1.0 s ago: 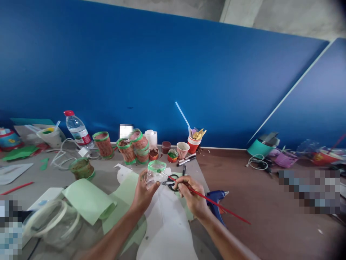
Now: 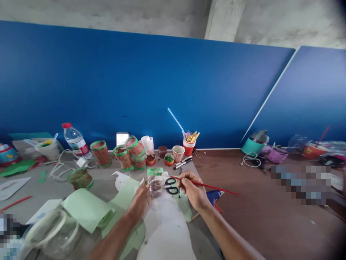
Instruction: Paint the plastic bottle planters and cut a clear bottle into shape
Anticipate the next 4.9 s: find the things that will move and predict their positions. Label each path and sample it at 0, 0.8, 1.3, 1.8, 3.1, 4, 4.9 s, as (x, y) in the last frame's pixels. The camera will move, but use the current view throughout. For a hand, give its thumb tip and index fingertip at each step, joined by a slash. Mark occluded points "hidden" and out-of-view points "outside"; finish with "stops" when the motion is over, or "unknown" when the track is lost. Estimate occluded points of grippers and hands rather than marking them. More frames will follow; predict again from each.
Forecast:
long red paintbrush: (202, 185) (200, 180) (202, 179) (200, 179) (199, 178) (194, 178) (194, 175)
left hand: (150, 184)/(156, 179) (146, 183)/(157, 180) stops
right hand: (181, 179)/(180, 179) (186, 174)/(185, 175) (186, 174)/(185, 175) (186, 173)/(185, 175) (184, 172)/(184, 174) (183, 174)/(182, 175) (186, 172)/(184, 175)

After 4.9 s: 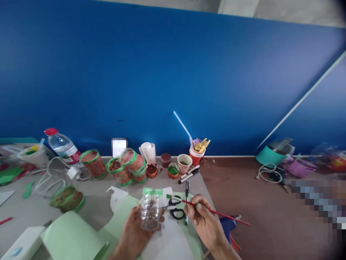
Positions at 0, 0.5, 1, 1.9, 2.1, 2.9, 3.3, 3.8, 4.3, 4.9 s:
clear cut bottle with green rim: (151, 209) hidden hidden (149, 202) (151, 203) (155, 207) (156, 206) (155, 209) stops
long red paintbrush: (208, 209) (203, 205) (199, 202) (202, 216) (201, 215) (200, 204) (202, 213) (211, 215) (212, 214) (215, 222)

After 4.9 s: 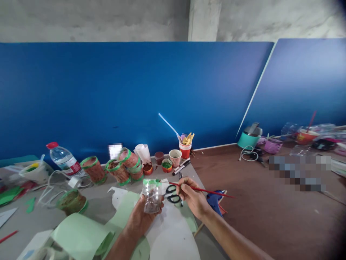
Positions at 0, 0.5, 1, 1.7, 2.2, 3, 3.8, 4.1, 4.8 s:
clear cut bottle with green rim: (152, 196) (152, 195) (154, 199) (154, 199) (154, 199) (153, 197) (151, 190) (150, 189) (154, 193)
long red paintbrush: (198, 189) (200, 193) (201, 196) (202, 205) (203, 209) (204, 210) (201, 212) (199, 214) (199, 209)
left hand: (146, 195)/(157, 193) (146, 195)/(156, 192) (150, 196)/(154, 190) (153, 197)/(156, 192) (152, 197)/(155, 190) (151, 196)/(154, 191) (143, 190)/(152, 188) (142, 191)/(153, 189) (149, 196)/(155, 189)
right hand: (182, 184)/(181, 185) (180, 188)/(178, 189) (180, 190)/(177, 191) (177, 195)/(174, 199) (177, 196)/(173, 200) (178, 193)/(174, 196) (176, 196)/(173, 193) (177, 197)/(172, 197) (176, 198)/(171, 198)

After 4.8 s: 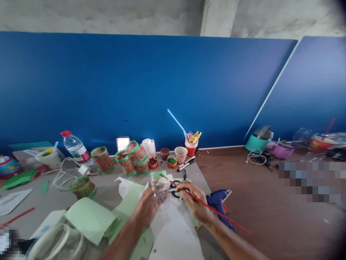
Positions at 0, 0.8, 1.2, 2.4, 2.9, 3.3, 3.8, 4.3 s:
clear cut bottle with green rim: (159, 186) (159, 185) (159, 185) (155, 181) (154, 180) (154, 181) (154, 180) (152, 179)
long red paintbrush: (204, 204) (209, 200) (210, 196) (192, 160) (195, 159) (198, 158) (202, 157) (202, 179)
left hand: (155, 187)/(161, 182) (158, 187)/(161, 183) (156, 187)/(159, 182) (150, 182)/(155, 180) stops
right hand: (182, 191)/(177, 191) (185, 187)/(180, 189) (187, 183)/(183, 185) (178, 159)/(175, 159) unknown

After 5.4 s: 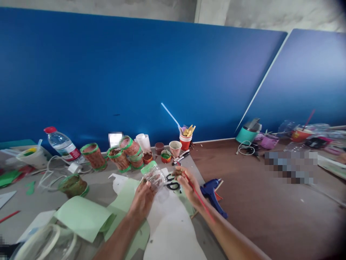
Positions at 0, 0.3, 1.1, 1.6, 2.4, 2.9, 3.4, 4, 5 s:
clear cut bottle with green rim: (154, 176) (154, 176) (163, 177) (162, 180) (161, 182) (156, 177) (151, 175) stops
long red paintbrush: (195, 191) (178, 203) (177, 196) (176, 198) (177, 200) (195, 199) (199, 185) (198, 184) (193, 186)
left hand: (150, 180)/(153, 174) (152, 182)/(154, 173) (133, 181)/(138, 173) unknown
right hand: (178, 177)/(176, 169) (163, 196)/(169, 171) (170, 192)/(174, 169) (175, 193)/(171, 169) (176, 195)/(168, 173) (181, 180)/(179, 166) (184, 175)/(178, 174) (183, 173)/(178, 174) (179, 176)/(174, 176)

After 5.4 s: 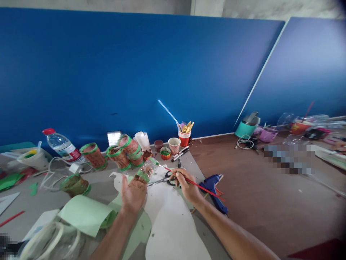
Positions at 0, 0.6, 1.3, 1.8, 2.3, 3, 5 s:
long red paintbrush: (190, 181) (191, 181) (190, 180) (192, 180) (196, 180) (197, 166) (183, 137)
right hand: (177, 173)/(172, 173) (177, 173)/(172, 174) (178, 174)/(173, 174) (179, 173)/(174, 174) (180, 171)/(175, 171) (179, 162)/(177, 160) (167, 141)/(168, 144)

